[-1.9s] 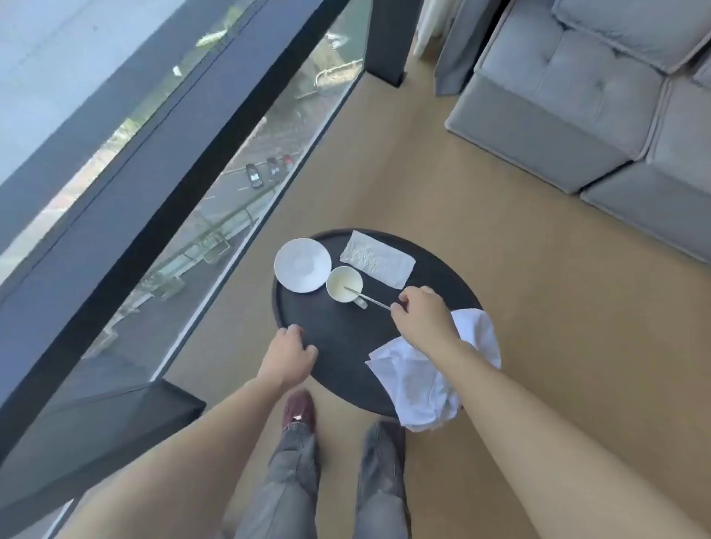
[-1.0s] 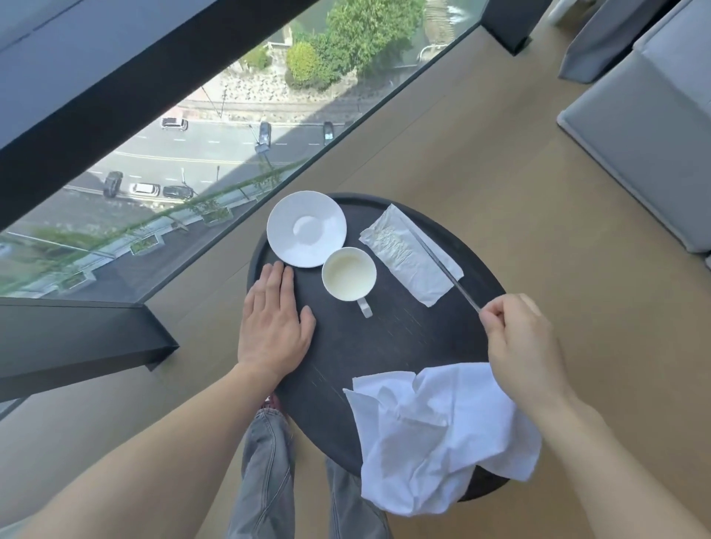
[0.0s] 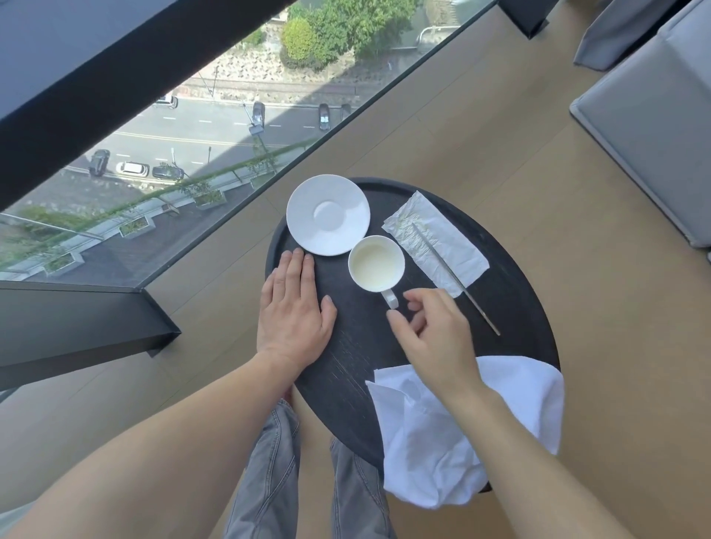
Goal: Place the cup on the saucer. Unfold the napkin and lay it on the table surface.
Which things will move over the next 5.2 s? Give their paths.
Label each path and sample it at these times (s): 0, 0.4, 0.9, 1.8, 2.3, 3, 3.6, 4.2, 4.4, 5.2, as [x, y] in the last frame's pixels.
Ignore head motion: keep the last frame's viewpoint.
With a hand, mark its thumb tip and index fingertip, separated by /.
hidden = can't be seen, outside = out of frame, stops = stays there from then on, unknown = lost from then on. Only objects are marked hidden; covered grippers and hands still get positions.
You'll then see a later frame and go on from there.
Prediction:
white cup: [377, 264] [376, 263] [368, 240] [329, 203] stops
white cloth napkin: [450, 431] [450, 431] [450, 431] [450, 431] [450, 431] [483, 426] outside outside hidden [457, 474]
left hand: [323, 294]/[301, 256] [322, 294]/[300, 257] [322, 295]/[301, 258] [320, 295]/[301, 259] [323, 306]/[313, 276] [400, 434]/[387, 432] [344, 528]/[322, 529] unknown
right hand: [395, 313]/[402, 304] [387, 299]/[390, 301] [385, 279]/[387, 282] [338, 240]/[348, 237] [413, 373]/[413, 376] [433, 436]/[430, 441] outside outside unknown

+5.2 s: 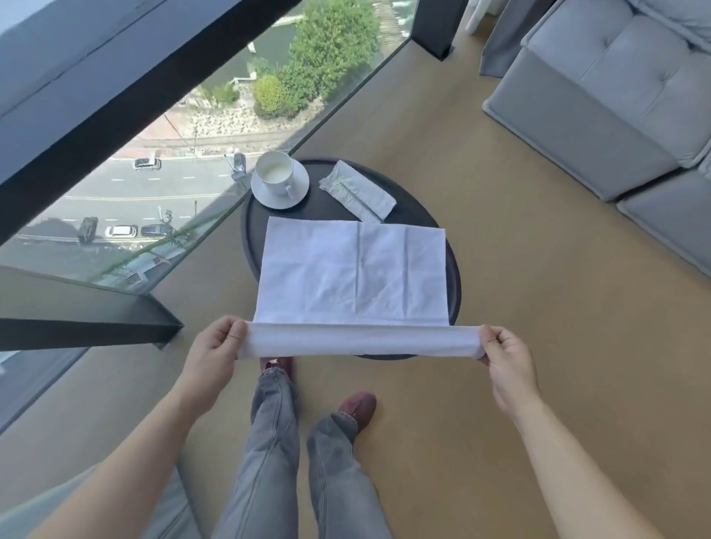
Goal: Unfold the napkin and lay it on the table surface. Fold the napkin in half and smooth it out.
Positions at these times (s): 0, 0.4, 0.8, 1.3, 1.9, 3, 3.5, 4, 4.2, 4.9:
white cloth napkin: [355, 289] [354, 298] [349, 292] [350, 290] [349, 286] [370, 292] [383, 294] [365, 270] [349, 275] [337, 281]
left hand: [241, 321]/[245, 344] [245, 272]/[251, 289] [255, 241]/[256, 257] [257, 237]/[255, 251] [290, 256]/[276, 241] [368, 300]/[369, 269] [388, 306]/[389, 277] [372, 237]/[352, 255] [333, 236]/[323, 253] [298, 247]/[297, 252]
right hand: [481, 322]/[474, 340] [463, 280]/[458, 288] [446, 253]/[441, 262] [440, 244]/[439, 256] [398, 272]/[408, 256] [451, 312]/[461, 318] [474, 309]/[470, 319] [354, 288]/[350, 271] [323, 299]/[321, 291] [289, 326]/[287, 313]

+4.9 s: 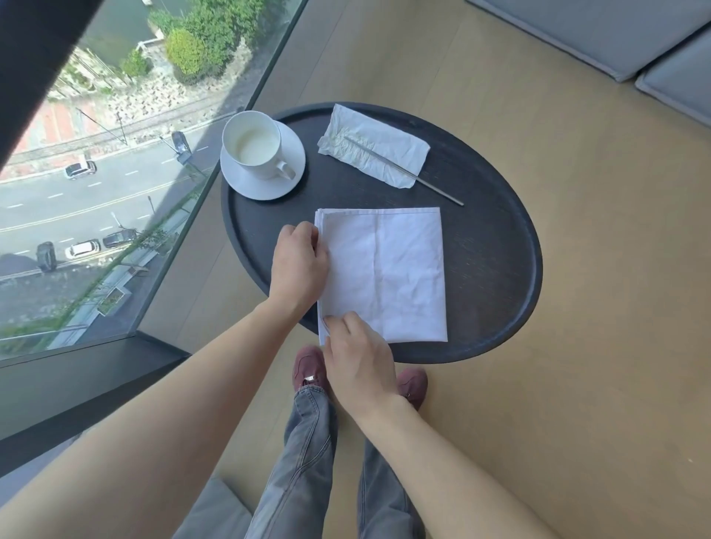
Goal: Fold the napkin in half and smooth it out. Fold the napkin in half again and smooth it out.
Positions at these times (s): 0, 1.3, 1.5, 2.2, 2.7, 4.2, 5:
white cloth napkin: [380, 275] [385, 278] [384, 278] [407, 256] [402, 250] [389, 280] [388, 281]
left hand: [316, 244]/[316, 251] [361, 250]/[351, 237] [365, 227]/[357, 218] [376, 196]/[351, 199] [340, 268]/[341, 273] [381, 289]/[372, 250] [386, 295]/[376, 251]
right hand: [338, 353]/[332, 338] [428, 250]/[427, 225] [433, 220]/[420, 209] [462, 217]/[469, 219] [471, 272]/[469, 279] [405, 290]/[415, 254] [440, 290]/[441, 287]

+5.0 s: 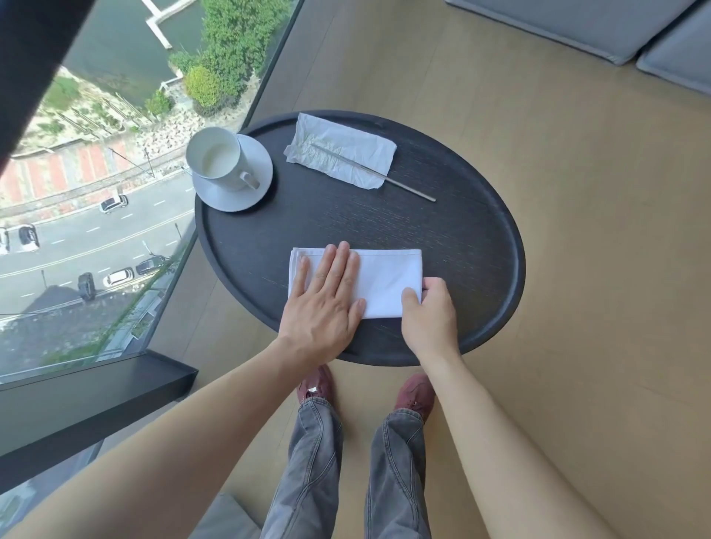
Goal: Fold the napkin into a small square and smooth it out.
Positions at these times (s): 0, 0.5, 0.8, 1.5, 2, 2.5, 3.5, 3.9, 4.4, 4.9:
white cloth napkin: [361, 282] [412, 285] [387, 287] [370, 287] [371, 284] [371, 294] [327, 221] [312, 213] [310, 204] [309, 200]
left hand: [360, 297]/[348, 253] [407, 302]/[400, 259] [363, 305]/[350, 259] [349, 304]/[335, 259] [367, 304]/[353, 260] [358, 268]/[355, 264] [301, 183]/[297, 182] [285, 226]/[293, 213] [307, 232]/[305, 193] [305, 228]/[307, 189]
right hand: [414, 288]/[416, 286] [462, 294]/[457, 292] [417, 305]/[420, 277] [389, 304]/[383, 276] [379, 305]/[390, 261] [400, 265]/[401, 255] [353, 203]/[353, 199] [334, 216]/[350, 194] [322, 236]/[336, 198] [318, 231]/[333, 192]

